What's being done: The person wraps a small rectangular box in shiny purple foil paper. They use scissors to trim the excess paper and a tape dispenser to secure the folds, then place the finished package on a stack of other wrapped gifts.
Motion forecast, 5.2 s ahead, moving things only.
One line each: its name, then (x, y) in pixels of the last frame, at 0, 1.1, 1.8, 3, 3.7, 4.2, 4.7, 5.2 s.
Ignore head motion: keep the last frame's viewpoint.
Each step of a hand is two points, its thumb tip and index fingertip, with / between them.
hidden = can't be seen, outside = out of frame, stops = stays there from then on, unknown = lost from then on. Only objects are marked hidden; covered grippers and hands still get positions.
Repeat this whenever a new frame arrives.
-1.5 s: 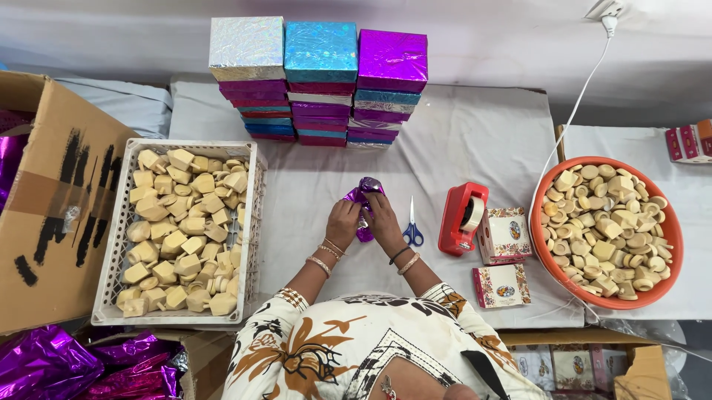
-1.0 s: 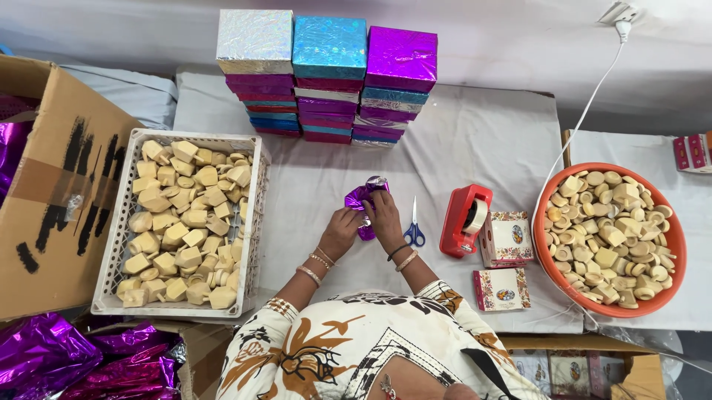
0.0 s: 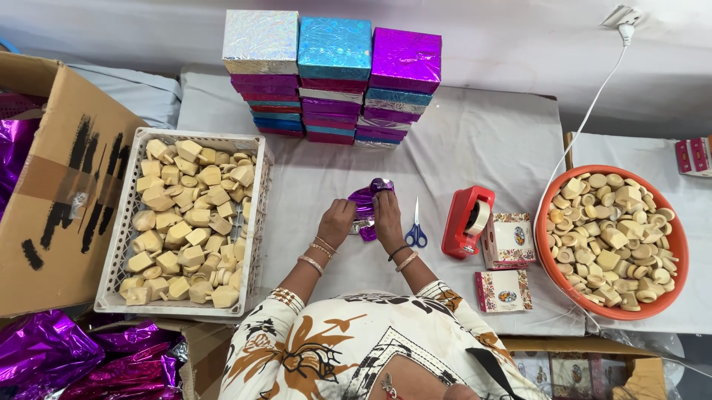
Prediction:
left hand: (352, 212)/(353, 206) (349, 226)/(355, 213) (366, 230)/(368, 204) stops
right hand: (375, 198)/(376, 196) (368, 212)/(368, 204) (380, 191)/(374, 181) (385, 196)/(390, 191) (379, 196)/(387, 190) (375, 207)/(377, 202) (372, 210)/(368, 202) (374, 208)/(369, 200)

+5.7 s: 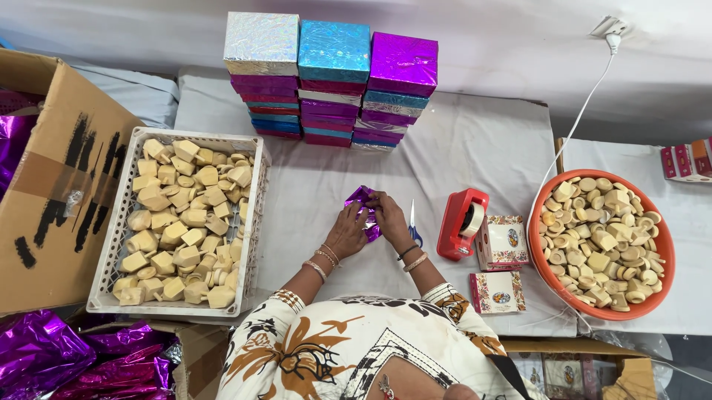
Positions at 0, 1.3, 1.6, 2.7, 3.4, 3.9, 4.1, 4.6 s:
left hand: (363, 233)/(366, 208) (363, 233)/(367, 208) (362, 233)/(367, 207) (364, 233)/(369, 207) (365, 228)/(367, 206) (362, 200)/(353, 186) (361, 199)/(355, 184) (357, 198)/(360, 196)
right hand: (378, 209)/(372, 194) (362, 193)/(361, 178) (363, 188)/(355, 182) (361, 193)/(367, 186) (372, 200)/(377, 185) (370, 199)/(372, 185) (371, 197)/(372, 185) (376, 197)/(373, 193)

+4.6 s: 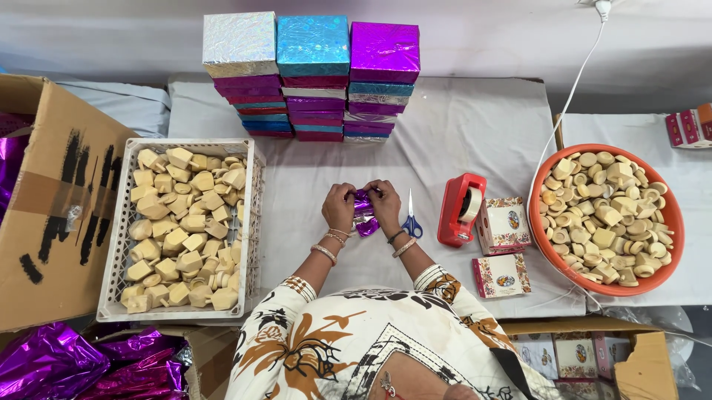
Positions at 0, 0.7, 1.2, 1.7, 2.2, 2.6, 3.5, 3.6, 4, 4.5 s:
left hand: (351, 193)/(354, 191) (350, 193)/(353, 191) (352, 193)/(353, 189) (356, 199)/(354, 187) (349, 195)/(352, 192) (356, 198)/(354, 193) (353, 196)/(354, 193) (357, 197)/(356, 193) (355, 200)/(355, 198) (356, 212)/(356, 206)
right hand: (370, 191)/(367, 187) (372, 194)/(369, 187) (369, 192)/(369, 186) (364, 194)/(366, 185) (368, 193)/(366, 188) (365, 194)/(369, 185) (366, 194)/(365, 189) (366, 194)/(365, 188) (367, 198)/(366, 194) (369, 207)/(366, 200)

